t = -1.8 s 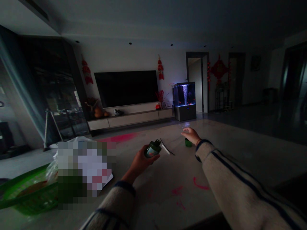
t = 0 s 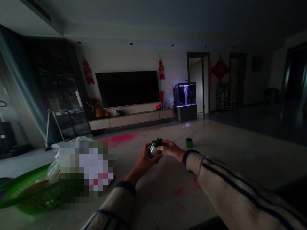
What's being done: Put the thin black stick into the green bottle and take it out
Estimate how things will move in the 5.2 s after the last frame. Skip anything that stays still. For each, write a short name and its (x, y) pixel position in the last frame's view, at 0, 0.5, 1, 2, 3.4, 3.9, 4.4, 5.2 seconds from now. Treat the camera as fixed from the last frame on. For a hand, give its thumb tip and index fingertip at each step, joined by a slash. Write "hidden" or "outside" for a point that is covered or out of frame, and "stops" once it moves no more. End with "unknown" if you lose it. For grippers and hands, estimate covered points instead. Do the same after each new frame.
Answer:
green glass bottle: (155, 148) (158, 150) (157, 154) stops
short white stick: hidden hidden hidden hidden (166, 149) (165, 147) (158, 137) (155, 132)
left hand: (161, 155)/(153, 146) (161, 157)/(156, 149) (161, 162)/(155, 155) unknown
right hand: (158, 148)/(156, 146) (158, 150)/(159, 145) (158, 155)/(157, 147) (158, 157)/(159, 147) (168, 154)/(170, 153) (170, 148)/(171, 148) (157, 132)/(158, 133) (152, 124)/(154, 125)

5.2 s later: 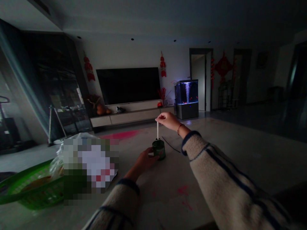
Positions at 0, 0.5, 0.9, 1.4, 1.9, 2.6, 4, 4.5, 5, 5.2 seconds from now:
thin black stick: (171, 146) (171, 146) (171, 146) (171, 146) (165, 140) (157, 130) (148, 130) (150, 130) (165, 121) (165, 122)
short white stick: (158, 129) (157, 139) stops
left hand: (159, 157)/(156, 149) (159, 157)/(157, 148) (159, 157)/(156, 148) (159, 157)/(156, 149) (159, 157)/(157, 149) (150, 145)/(143, 139) (142, 142)/(142, 140) (143, 141)/(139, 136) (147, 147)/(147, 146) (152, 150)/(153, 149)
right hand: (155, 120)/(157, 122) (156, 138)/(156, 138) (156, 138)/(156, 139) (166, 144)/(170, 144) unknown

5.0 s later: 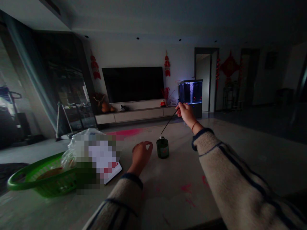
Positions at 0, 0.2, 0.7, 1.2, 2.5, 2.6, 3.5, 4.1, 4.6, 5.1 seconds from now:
green glass bottle: (163, 148) (163, 148) (163, 148) (163, 148) (161, 141) (161, 139) (161, 136) stops
thin black stick: (170, 119) (170, 120) (167, 121) (165, 129) (155, 121) stops
left hand: (151, 145)/(151, 144) (155, 147)/(156, 147) (157, 149)/(157, 147) (154, 146)/(156, 147) (146, 142)/(148, 146) (147, 143)/(150, 146) (150, 145)/(152, 149) stops
right hand: (179, 102)/(176, 109) (177, 102)/(175, 110) (166, 114)/(166, 120) (161, 126)/(164, 131) (159, 146)/(160, 135) (159, 144)/(160, 134) (161, 138)/(160, 133) (157, 130)/(163, 128) (158, 130)/(160, 131) (157, 135)/(162, 129)

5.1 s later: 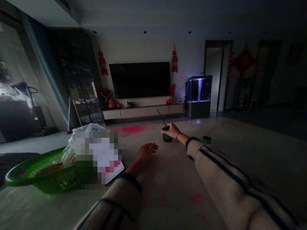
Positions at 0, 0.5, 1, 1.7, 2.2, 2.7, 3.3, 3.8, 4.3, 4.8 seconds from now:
right hand: (162, 133)/(168, 126) (162, 133)/(168, 127) (163, 134)/(165, 126) (165, 136)/(168, 129) (164, 136)/(168, 127) (167, 139)/(167, 126) (164, 137)/(168, 125) stops

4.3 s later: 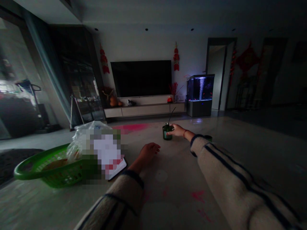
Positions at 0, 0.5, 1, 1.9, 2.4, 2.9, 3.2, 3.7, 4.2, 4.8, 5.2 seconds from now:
thin black stick: (171, 115) (171, 115) (171, 115) (171, 115) (171, 115) (171, 115) (165, 114) (168, 110) (176, 109) (190, 140) (195, 143)
short white stick: hidden hidden hidden hidden hidden hidden (166, 124) (167, 121) (172, 120) (193, 148) (192, 150)
left hand: (158, 146)/(160, 149) (158, 145)/(160, 149) (157, 144)/(158, 150) (153, 147)/(157, 142) (150, 152)/(157, 139) (154, 152)/(153, 153) stops

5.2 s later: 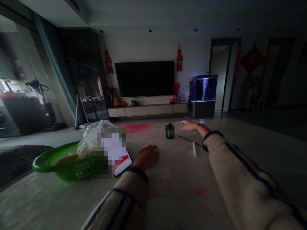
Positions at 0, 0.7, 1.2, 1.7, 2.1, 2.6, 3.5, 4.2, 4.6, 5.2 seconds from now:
green glass bottle: (170, 131) (169, 131) (171, 138) (174, 141) stops
green bottle cap: (212, 140) (212, 140) (212, 140) (212, 140) (212, 140) (177, 123) (173, 129) stops
right hand: (180, 131)/(180, 126) (166, 132)/(171, 121) (171, 140)/(169, 122) (183, 144)/(175, 127) (207, 143)/(208, 140) (178, 124)/(182, 124) (172, 134)/(174, 128) (176, 133)/(175, 133) (184, 128)/(183, 126) (192, 146)/(194, 141)

